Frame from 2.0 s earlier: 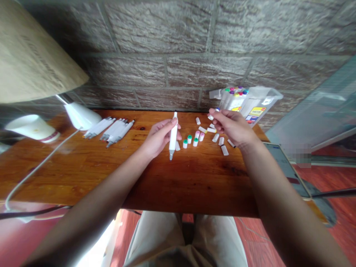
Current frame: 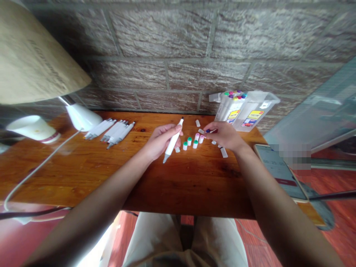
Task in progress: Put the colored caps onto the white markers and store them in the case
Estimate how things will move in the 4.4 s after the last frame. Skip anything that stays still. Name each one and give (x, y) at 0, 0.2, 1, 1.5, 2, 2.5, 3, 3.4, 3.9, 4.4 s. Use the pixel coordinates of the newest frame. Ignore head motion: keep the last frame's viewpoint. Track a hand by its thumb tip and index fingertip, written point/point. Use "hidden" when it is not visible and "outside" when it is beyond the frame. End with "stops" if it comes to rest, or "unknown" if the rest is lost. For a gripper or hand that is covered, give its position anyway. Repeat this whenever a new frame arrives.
white marker: (173, 141) (173, 139) (159, 128) (161, 129) (161, 130) (162, 130) (164, 130) (166, 132) stops
left hand: (185, 126)/(181, 135) (182, 123)/(180, 133) (163, 108)/(165, 121) (163, 110)/(165, 121) (164, 111)/(166, 122) (165, 111)/(166, 122) (168, 113)/(169, 124) (171, 115)/(171, 126) stops
right hand: (202, 135)/(203, 132) (201, 137)/(202, 136) (182, 145)/(177, 147) (177, 151)/(176, 154) (177, 154)/(174, 155) (184, 140)/(181, 138) (200, 138)/(196, 136) stops

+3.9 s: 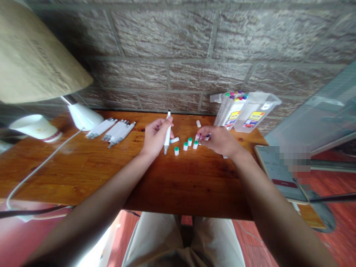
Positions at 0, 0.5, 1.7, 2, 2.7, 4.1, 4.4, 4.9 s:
white marker: (167, 133) (167, 133) (168, 134) (167, 133) (168, 132) (179, 149) stops
white cap with blue top: (207, 137) (207, 137) (207, 137) (207, 137) (210, 131) (201, 123) (196, 129) (195, 132)
left hand: (174, 117)/(172, 127) (173, 116)/(172, 127) (174, 117)/(172, 128) (174, 117)/(172, 127) (174, 117)/(172, 128) (196, 144)/(185, 149) (195, 146)/(186, 148) (195, 148)/(186, 148)
right hand: (200, 141)/(197, 137) (200, 141)/(196, 135) (216, 123)/(213, 123) (208, 135)/(206, 132) (207, 133)/(206, 133) (201, 122)/(198, 118) (195, 132)/(190, 127) (193, 137)/(192, 135)

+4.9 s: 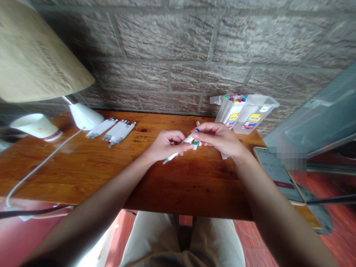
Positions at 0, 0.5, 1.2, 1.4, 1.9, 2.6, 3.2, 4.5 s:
white marker: (179, 148) (180, 147) (189, 138) (190, 139) (203, 140) (226, 130) (222, 134) (224, 126)
white cap with blue top: (195, 133) (195, 131) (205, 121) (202, 121) (197, 120) (234, 107) (234, 112) (230, 109)
left hand: (195, 148)/(186, 148) (195, 149)/(185, 146) (194, 144)/(188, 152) (195, 147)/(192, 152) (185, 126)/(185, 142) (182, 124)/(182, 141) (184, 125)/(182, 142) (183, 126)/(181, 142)
right hand: (193, 137)/(192, 136) (187, 142)/(188, 144) (196, 129)/(196, 132) (190, 135)/(188, 128) (197, 119)/(195, 114) (244, 95)/(228, 108) (234, 103)/(227, 119) (228, 97)/(220, 114)

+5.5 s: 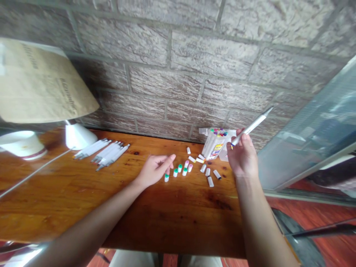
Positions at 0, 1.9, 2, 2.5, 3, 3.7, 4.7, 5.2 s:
white marker: (253, 126) (229, 124) (227, 125) (220, 131) hidden hidden hidden hidden
left hand: (175, 157)/(172, 170) (167, 157)/(168, 165) (167, 156)/(168, 165) (166, 155)/(164, 166) (162, 151)/(161, 163) (164, 151)/(163, 145) (155, 148)/(147, 140) (137, 154)/(128, 149)
right hand: (241, 134)/(242, 132) (224, 128)/(226, 131) (225, 129)/(227, 132) (225, 131)/(221, 133) (239, 107)/(237, 118) (204, 146)/(204, 158) (238, 149)/(216, 148) (245, 158)/(225, 156)

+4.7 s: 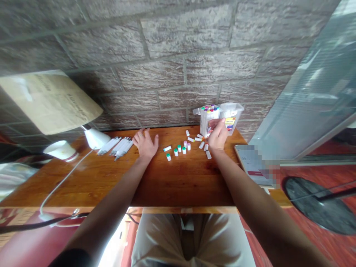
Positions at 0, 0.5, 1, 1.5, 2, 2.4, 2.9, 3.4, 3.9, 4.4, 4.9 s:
white marker: (127, 148) (126, 148) (135, 147) (138, 148) (139, 148) (144, 148) (146, 149) (155, 147) stops
left hand: (155, 136)/(148, 130) (143, 144)/(135, 141) (138, 144)/(137, 142) (147, 144)/(141, 143) (147, 144)/(143, 144) (154, 143)/(150, 144) (156, 144)/(151, 147) (157, 134)/(160, 142) (156, 131)/(161, 138) (156, 131)/(162, 138) (159, 131)/(164, 139)
right hand: (225, 119)/(208, 124) (234, 126)/(219, 129) (209, 139)/(212, 141) (204, 141)/(207, 143) (209, 143)/(210, 141) (210, 140)/(207, 138) (204, 141)/(204, 143) (199, 144)/(200, 142) (200, 143)/(200, 143) (203, 138)/(203, 140) (203, 135)/(203, 138)

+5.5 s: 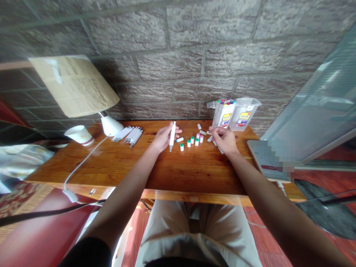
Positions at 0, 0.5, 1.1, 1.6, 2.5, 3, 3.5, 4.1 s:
white cap with green top: (182, 147) (182, 147) (182, 147) (182, 147) (182, 147) (184, 160) (185, 148) (186, 147)
white marker: (172, 136) (179, 139) (184, 141) (197, 137) (209, 134) (210, 134) (211, 135) (208, 133)
left hand: (174, 119)/(178, 128) (180, 122)/(183, 130) (187, 127)/(189, 134) (184, 127)/(184, 134) (191, 151)/(186, 150) (186, 161)/(183, 155) (187, 153)/(189, 150) (191, 154)/(191, 148)
right hand: (210, 127)/(210, 136) (183, 143)/(185, 149) (184, 144)/(182, 146) (195, 135)/(197, 142) (203, 129)/(204, 139) (204, 128)/(207, 138) (206, 127)/(208, 138) (200, 130)/(200, 139)

